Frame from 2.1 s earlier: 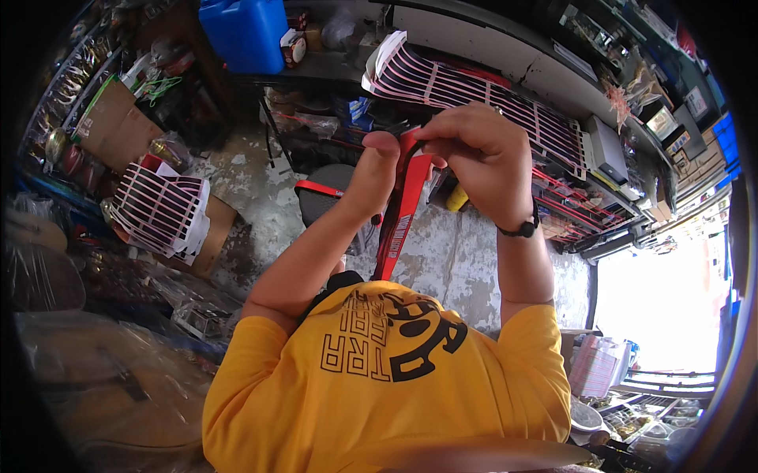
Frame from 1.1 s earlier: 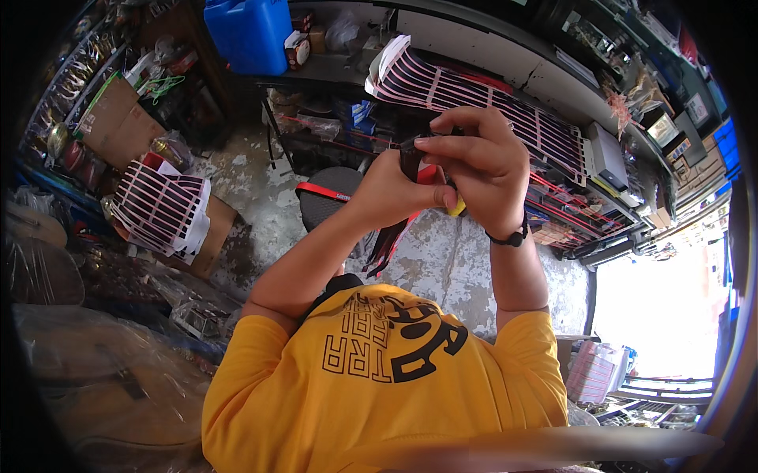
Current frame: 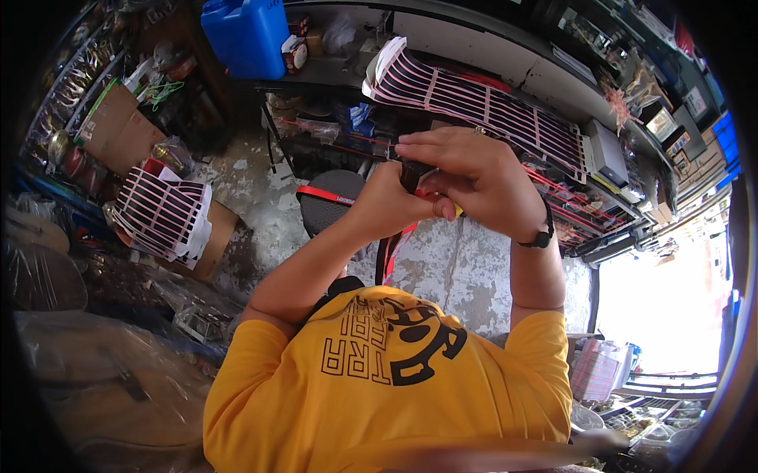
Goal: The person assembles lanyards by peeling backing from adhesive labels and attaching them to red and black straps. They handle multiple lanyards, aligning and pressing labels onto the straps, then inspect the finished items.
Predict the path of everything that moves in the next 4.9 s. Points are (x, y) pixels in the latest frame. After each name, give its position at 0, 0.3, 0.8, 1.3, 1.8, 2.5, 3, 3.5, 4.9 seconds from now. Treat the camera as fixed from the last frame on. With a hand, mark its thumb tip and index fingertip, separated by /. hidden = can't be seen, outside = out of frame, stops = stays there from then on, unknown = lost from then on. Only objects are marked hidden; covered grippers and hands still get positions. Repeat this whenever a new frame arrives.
bundle of red and black lanyard straps: (388, 246) (378, 252) (360, 268) (364, 267) (373, 265) (374, 262) (375, 261) (381, 251) (380, 220)
left hand: (457, 216)/(438, 194) (452, 220)/(435, 196) (441, 233)/(426, 211) (447, 232)/(433, 208) (441, 225)/(434, 204) (442, 210)/(436, 198) (437, 198)/(437, 192) (439, 210)/(438, 193) (427, 150)/(400, 162)
right hand: (435, 180)/(410, 149) (432, 188)/(420, 156) (441, 205)/(423, 176) (435, 210)/(419, 187) (433, 210)/(406, 187) (440, 202)/(413, 175) (433, 193)/(410, 170) (420, 190)/(407, 171) (363, 213)/(375, 191)

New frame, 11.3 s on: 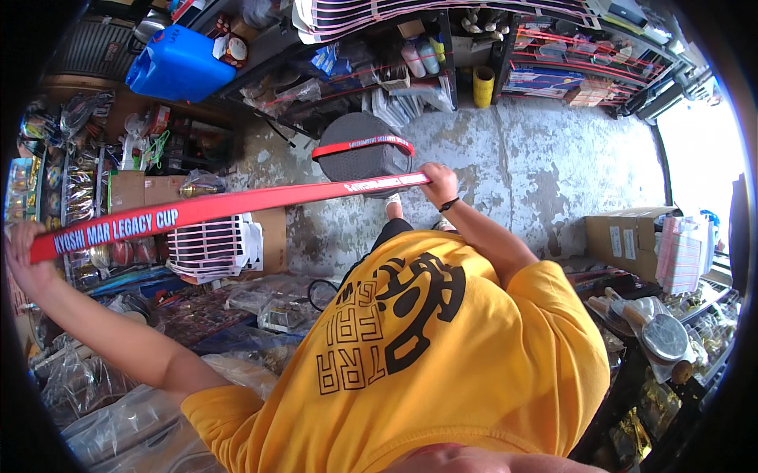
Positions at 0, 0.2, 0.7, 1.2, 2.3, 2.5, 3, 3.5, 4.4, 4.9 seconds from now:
bundle of red and black lanyard straps: (267, 199) (314, 208) (335, 219) (318, 230) (332, 214) (331, 216) (333, 225) (330, 230) (331, 231) (330, 224)
right hand: (417, 181)/(423, 174) (457, 147)/(471, 145) (512, 119)/(533, 130) (476, 187)/(483, 185) (352, 239)/(331, 193) (354, 227)/(340, 196) (362, 228)/(349, 201) (360, 230)/(362, 219) (363, 225)/(362, 203) (375, 220)/(376, 202)

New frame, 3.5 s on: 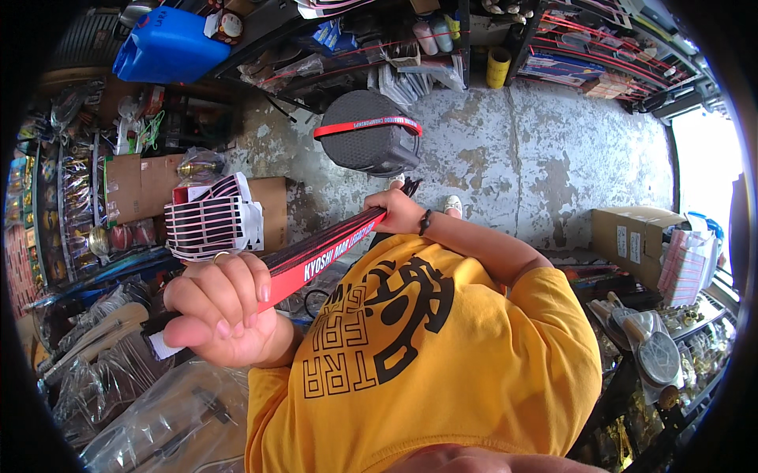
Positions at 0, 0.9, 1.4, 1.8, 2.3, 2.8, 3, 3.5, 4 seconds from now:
bundle of red and black lanyard straps: (335, 246) (337, 251) (336, 247) (337, 241) (337, 241) (333, 237) (332, 238) (334, 237) (339, 225)
left hand: (161, 338)/(220, 334) (156, 368)/(212, 355) (128, 403)/(192, 385) (119, 387)/(181, 381) (127, 379)/(183, 375) (120, 373)/(174, 371) (124, 371)/(178, 367) (126, 364)/(179, 359) (119, 343)/(175, 346)
right hand: (366, 228)/(369, 216) (369, 225)/(369, 202) (383, 221)/(385, 204) (385, 218)/(386, 201) (380, 215)/(384, 197) (385, 214)/(386, 199) (381, 213)/(384, 197) (384, 209)/(392, 197) (390, 204)/(401, 195)

